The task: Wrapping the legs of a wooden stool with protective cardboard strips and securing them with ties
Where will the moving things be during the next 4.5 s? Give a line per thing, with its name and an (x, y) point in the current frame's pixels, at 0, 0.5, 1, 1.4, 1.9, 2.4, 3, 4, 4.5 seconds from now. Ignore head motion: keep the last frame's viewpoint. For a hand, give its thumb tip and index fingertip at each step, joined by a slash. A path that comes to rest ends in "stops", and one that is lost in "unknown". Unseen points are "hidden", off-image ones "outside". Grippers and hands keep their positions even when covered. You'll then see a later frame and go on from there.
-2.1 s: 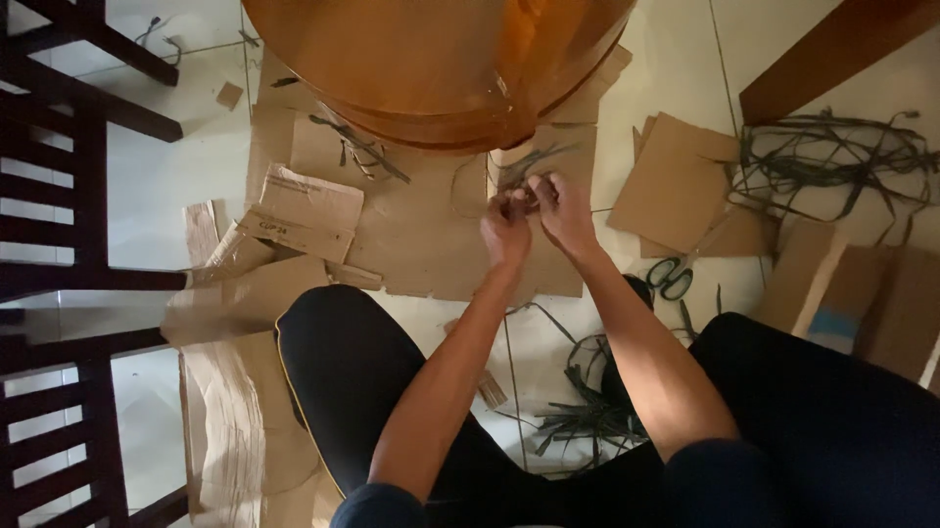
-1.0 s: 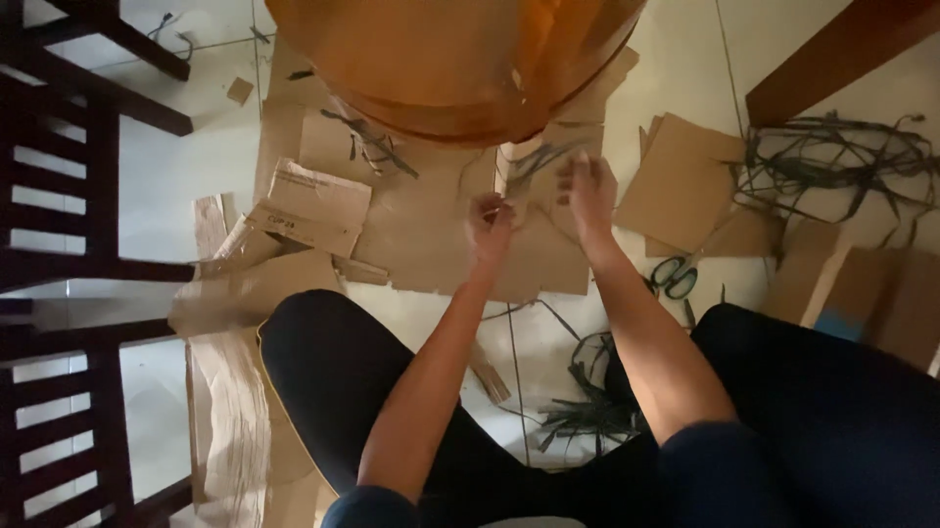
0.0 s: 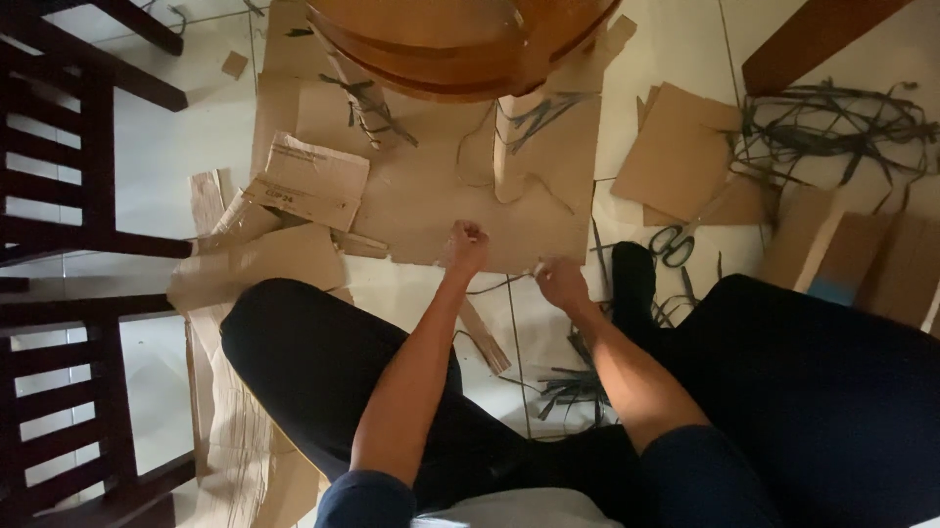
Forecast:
dark plastic tie strip: (526, 274) (521, 284) (518, 261) (504, 234) (506, 245) (527, 306) (544, 345) (562, 177) (512, 133)
left hand: (482, 235)/(476, 229) (481, 236)/(475, 230) (500, 245)/(494, 255) (460, 210)/(463, 225) (443, 208)/(442, 230) (471, 233)/(467, 246) (530, 289)/(513, 285) (518, 200)/(514, 193) (527, 152)/(515, 132)
right hand: (538, 272)/(541, 276) (535, 271)/(538, 277) (529, 253)/(519, 263) (526, 237)/(526, 254) (553, 256)/(555, 268) (574, 249)/(578, 253) (580, 328)/(592, 336) (620, 130)/(609, 144) (558, 124)/(555, 130)

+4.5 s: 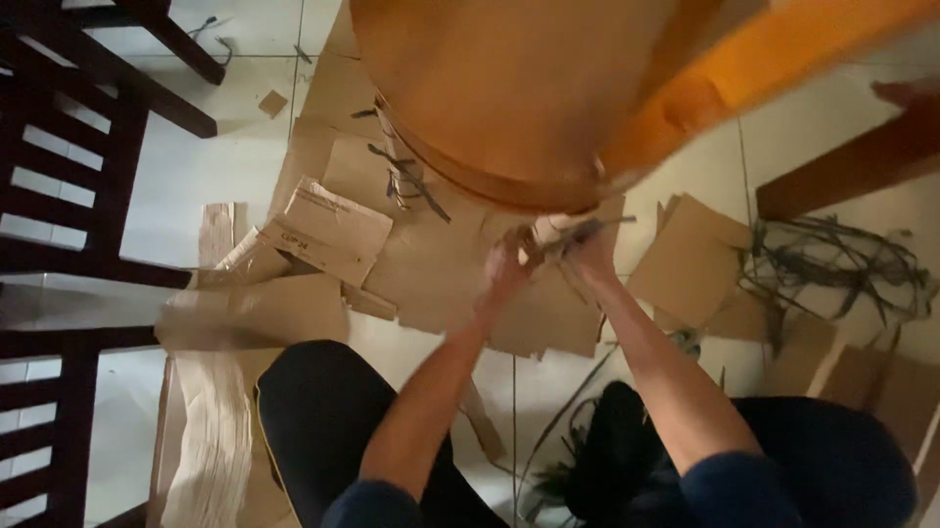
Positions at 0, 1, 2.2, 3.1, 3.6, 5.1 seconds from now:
dark plastic tie strip: (546, 252) (513, 262) (524, 285) (527, 275) stops
left hand: (542, 250)/(533, 230) (505, 249)/(495, 270) (529, 319)/(530, 313) (526, 272)/(525, 264) (521, 251)/(520, 268) (515, 277)/(515, 290)
right hand: (574, 231)/(569, 233) (524, 267)/(534, 239) (517, 269)/(533, 265) (531, 287)/(531, 283) (526, 295)/(516, 303) (533, 277)/(527, 281)

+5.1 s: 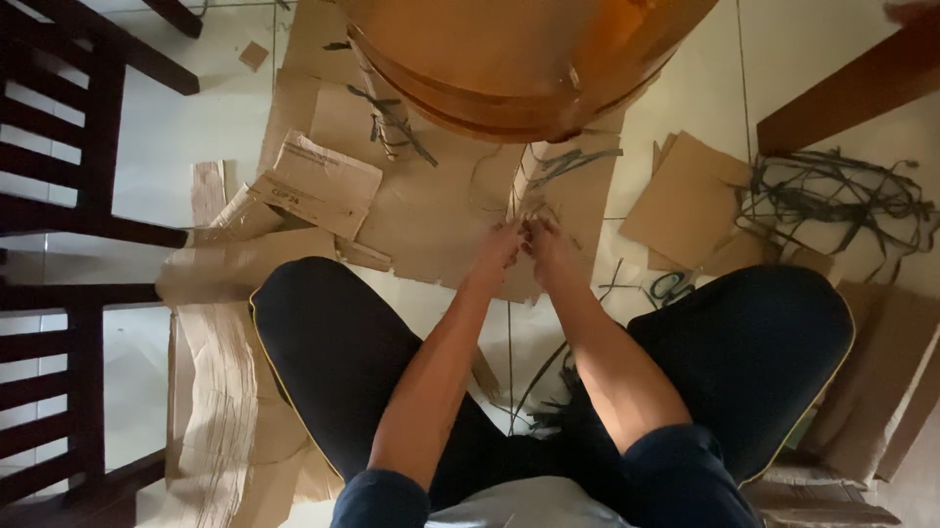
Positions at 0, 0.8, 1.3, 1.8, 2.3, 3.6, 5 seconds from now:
right hand: (533, 219)/(527, 224) (530, 203)/(528, 210) (527, 209)/(533, 211) (527, 216)/(529, 217) (520, 219)/(517, 219) (536, 232)/(517, 243) (549, 208)/(545, 213)

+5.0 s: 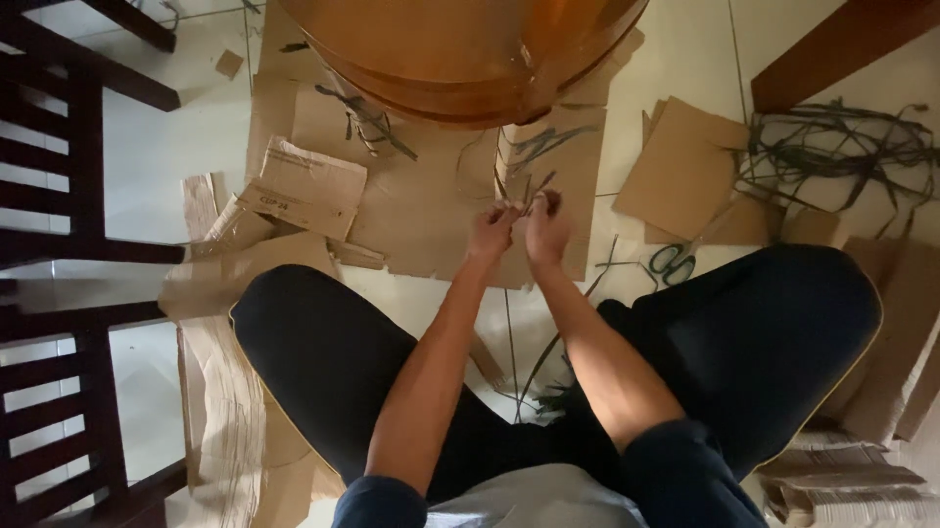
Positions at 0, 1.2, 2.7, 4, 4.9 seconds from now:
left hand: (518, 206)/(514, 220) (509, 204)/(502, 213) (509, 214)/(506, 214) (503, 204)/(497, 203) (517, 190)/(515, 204)
right hand: (537, 193)/(535, 198) (529, 213)/(526, 217) (550, 187)/(541, 193) (530, 191)/(528, 189) (536, 201)/(535, 205)

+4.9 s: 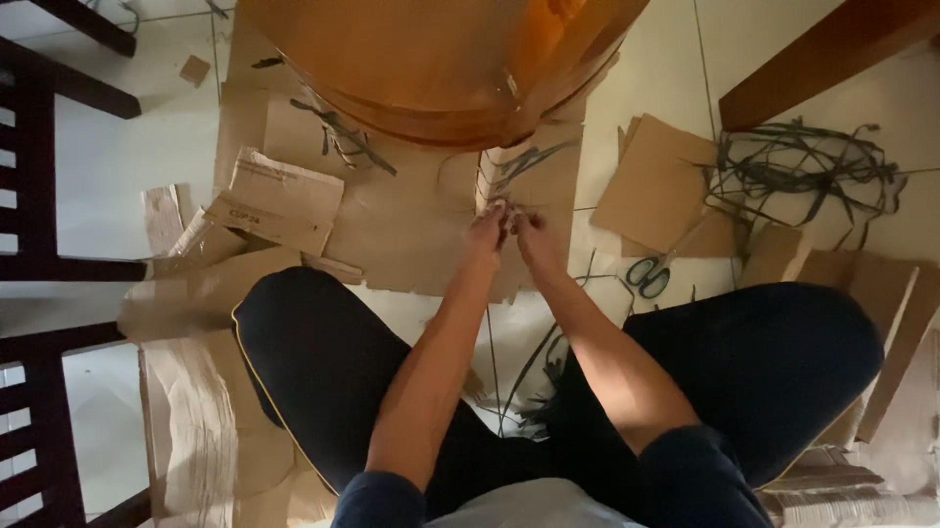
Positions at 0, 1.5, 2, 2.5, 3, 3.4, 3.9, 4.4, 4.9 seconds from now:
dark plastic tie strip: (507, 210) (504, 196) stops
left hand: (501, 202)/(499, 216) (498, 207)/(493, 207) (498, 207)/(495, 203) (502, 206)/(496, 204) (487, 206)/(489, 203) (483, 203)/(485, 202) (455, 230)/(450, 227) (463, 239)/(459, 233) (466, 236)/(465, 232)
right hand: (521, 214)/(519, 217) (508, 195)/(510, 196) (515, 197)/(515, 195) (513, 196)/(517, 191) (533, 187)/(533, 181) (535, 182)/(535, 180) (536, 246)/(541, 242) (557, 267)/(557, 271) (547, 286)/(552, 291)

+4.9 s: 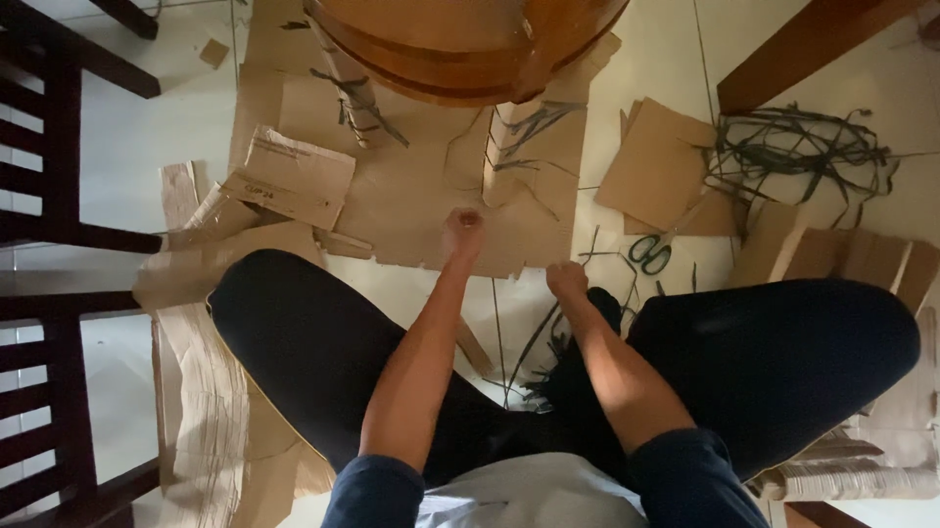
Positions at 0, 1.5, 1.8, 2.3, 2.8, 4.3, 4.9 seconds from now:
dark plastic tie strip: hidden hidden hidden hidden (611, 287) (510, 227) (496, 223)
left hand: (475, 214)/(473, 212) (492, 231)/(485, 228) (521, 248)/(513, 246) (553, 269)/(550, 265) (521, 275)/(518, 270) (419, 198)/(442, 204) (402, 205)/(428, 208)
right hand: (553, 268)/(557, 274) (559, 267)/(561, 268) (632, 280)/(625, 276) (643, 315)/(640, 310) (601, 291)/(605, 289) (574, 229)/(571, 243) (566, 214)/(558, 226)

